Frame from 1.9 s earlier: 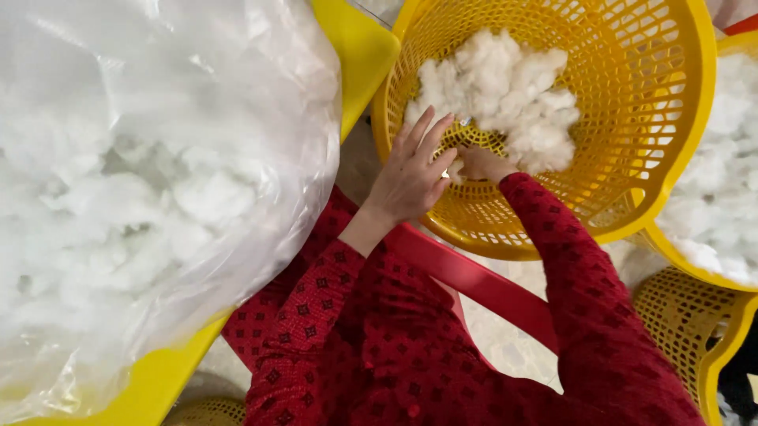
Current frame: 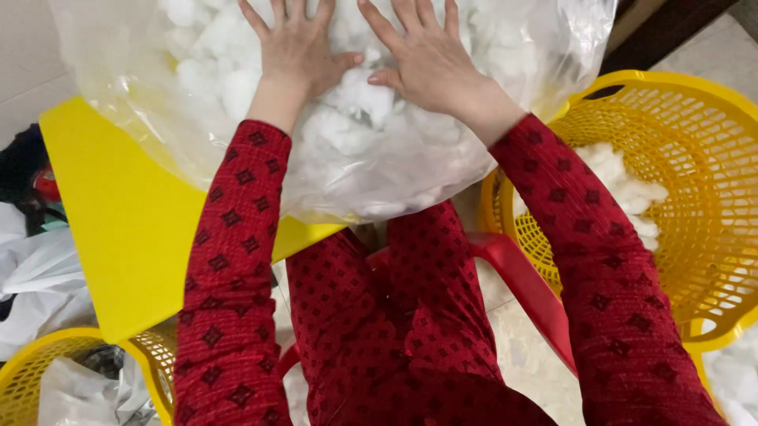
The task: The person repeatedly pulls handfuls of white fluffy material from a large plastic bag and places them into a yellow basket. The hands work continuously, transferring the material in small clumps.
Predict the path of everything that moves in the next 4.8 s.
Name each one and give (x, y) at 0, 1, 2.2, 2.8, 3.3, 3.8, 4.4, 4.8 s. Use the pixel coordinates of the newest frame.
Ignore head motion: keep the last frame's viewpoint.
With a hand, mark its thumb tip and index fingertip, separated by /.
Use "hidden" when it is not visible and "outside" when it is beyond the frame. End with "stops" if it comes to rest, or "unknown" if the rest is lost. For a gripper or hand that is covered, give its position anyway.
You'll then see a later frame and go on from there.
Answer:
clump of white fiber stuffing: hidden hidden (583, 208) (543, 99) (326, 45) hidden hidden hidden
right hand: (374, 84)/(365, 5) (475, 70)/(491, 54) (612, 223)/(604, 231) (569, 165)/(601, 141) (441, 26)/(438, 3) (343, 66)/outside (366, 55)/(349, 27) (405, 65)/(377, 36)

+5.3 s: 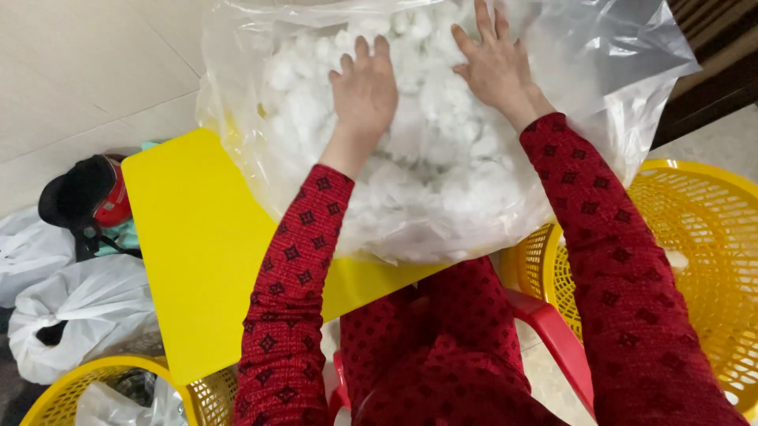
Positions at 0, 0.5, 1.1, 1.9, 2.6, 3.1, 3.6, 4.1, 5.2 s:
clump of white fiber stuffing: hidden hidden hidden hidden hidden (652, 368) (744, 371) outside hidden
left hand: (389, 83)/(381, 42) (423, 156)/(397, 139) (419, 171)/(402, 131) (453, 152)/(451, 109) (717, 341)/outside (652, 322)/(706, 325) (678, 333)/(741, 337) outside (361, 148)/(331, 94)
right hand: (460, 73)/(461, 32) (450, 99)/(450, 43) (427, 149)/(429, 106) (463, 181)/(466, 126) (678, 339)/(688, 326) (637, 380)/(639, 371) outside outside (434, 135)/(452, 79)

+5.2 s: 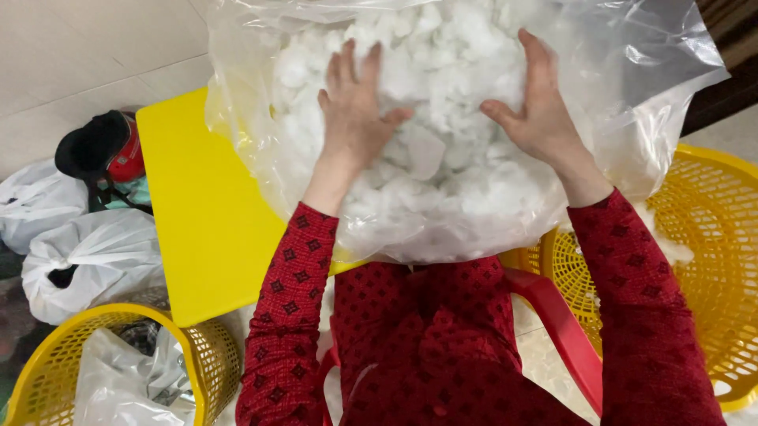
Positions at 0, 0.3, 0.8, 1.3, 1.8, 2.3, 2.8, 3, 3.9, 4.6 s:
clump of white fiber stuffing: hidden hidden hidden hidden (670, 262) (627, 249) (745, 261) outside (444, 110) (443, 139)
left hand: (398, 112)/(373, 47) (425, 135)/(407, 65) (409, 135)/(421, 61) (695, 272)/(749, 247) (613, 297)/(651, 285) (596, 303)/(617, 281) (668, 283)/(651, 241) (727, 300)/(713, 243) (368, 100)/(359, 108) (414, 168)/(434, 110)
right hand: (481, 104)/(512, 42) (423, 106)/(426, 57) (447, 118)/(454, 42) (693, 279)/(730, 247) (651, 312)/(680, 298) (585, 266)/(594, 253) (705, 305)/(706, 293) (719, 341)/(727, 309) (517, 121)/(519, 107) (438, 176)/(445, 102)

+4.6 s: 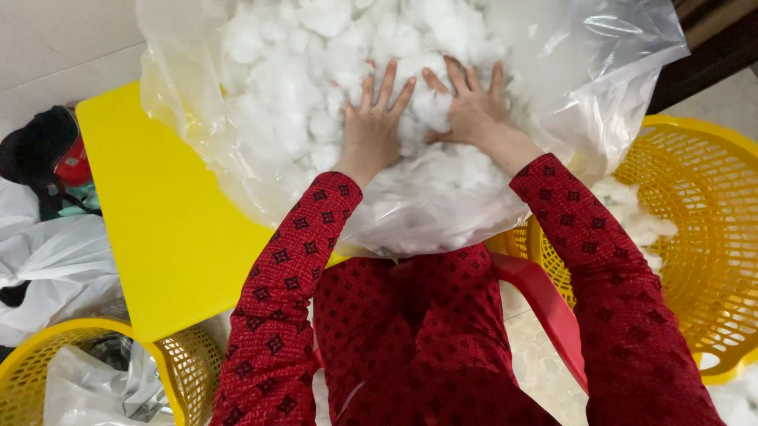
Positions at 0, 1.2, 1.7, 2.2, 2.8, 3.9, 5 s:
clump of white fiber stuffing: hidden hidden (540, 227) (632, 250) (551, 194) hidden hidden
left hand: (397, 140)/(412, 77) (598, 268)/(633, 227) (558, 271)/(591, 244) (591, 247)/(584, 220) (519, 202)/(511, 166) (390, 141)/(369, 58) (455, 80)/(463, 24)
right hand: (421, 147)/(424, 69) (604, 245)/(609, 224) (522, 230)/(534, 223) (681, 257)/(664, 260) (577, 225)/(569, 179) (417, 132)/(408, 62) (484, 152)/(493, 103)

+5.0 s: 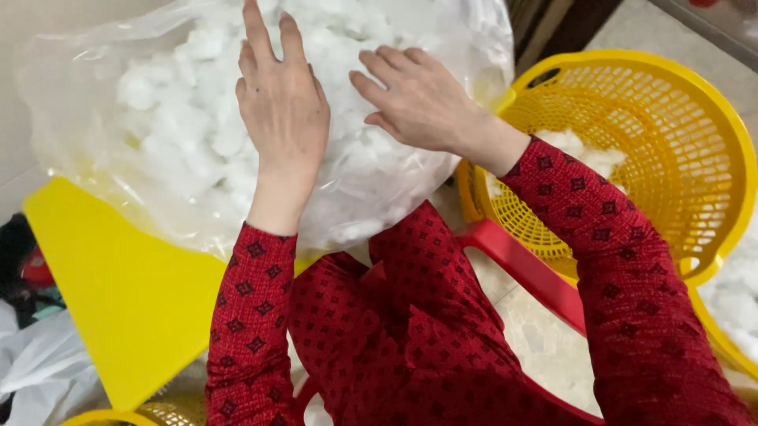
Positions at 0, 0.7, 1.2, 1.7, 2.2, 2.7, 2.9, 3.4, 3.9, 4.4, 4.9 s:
small tuft of white fiber stuffing: hidden (506, 158) (499, 163) (492, 168) hidden hidden hidden hidden hidden hidden hidden
clump of white fiber stuffing: hidden hidden hidden hidden hidden hidden hidden hidden (539, 167) (518, 198) (572, 166)
left hand: (309, 68)/(285, 15) (500, 200)/(516, 180) (492, 190)/(502, 175) (505, 170)/(489, 134) (265, 118)/(206, 53) (263, 127)/(205, 58) (248, 92)/(179, 14) (527, 155)/(542, 125) (513, 186)/(518, 165) (512, 186)/(518, 165) (527, 176)/(528, 157)
right hand: (371, 124)/(355, 77) (496, 204)/(495, 195) (462, 208)/(459, 192) (501, 166)/(497, 156) (291, 123)/(253, 60) (292, 112)/(260, 42) (310, 100)/(275, 31) (551, 144)/(547, 125) (522, 186)/(533, 164) (533, 201)/(535, 194) (588, 163)/(604, 148)

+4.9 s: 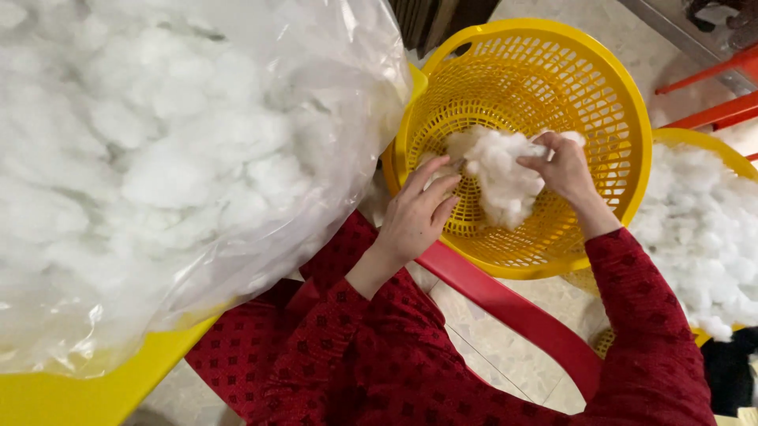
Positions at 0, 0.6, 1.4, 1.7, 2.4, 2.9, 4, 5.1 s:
clump of white fiber stuffing: (503, 166) (523, 146) (331, 121) (64, 64) hidden hidden hidden hidden
left hand: (456, 201)/(455, 178) (489, 164)/(462, 111) (300, 148)/(298, 110) outside (147, 97)/(61, 58) (85, 94)/outside (439, 189)/(451, 173) (426, 180)/(427, 170)
right hand: (518, 163)/(533, 145) (577, 136)/(595, 127) (332, 109)/(354, 114) (73, 37)/(83, 9) (152, 81)/(131, 27) (124, 75)/(69, 7) (442, 205)/(444, 191) (445, 174)/(449, 158)

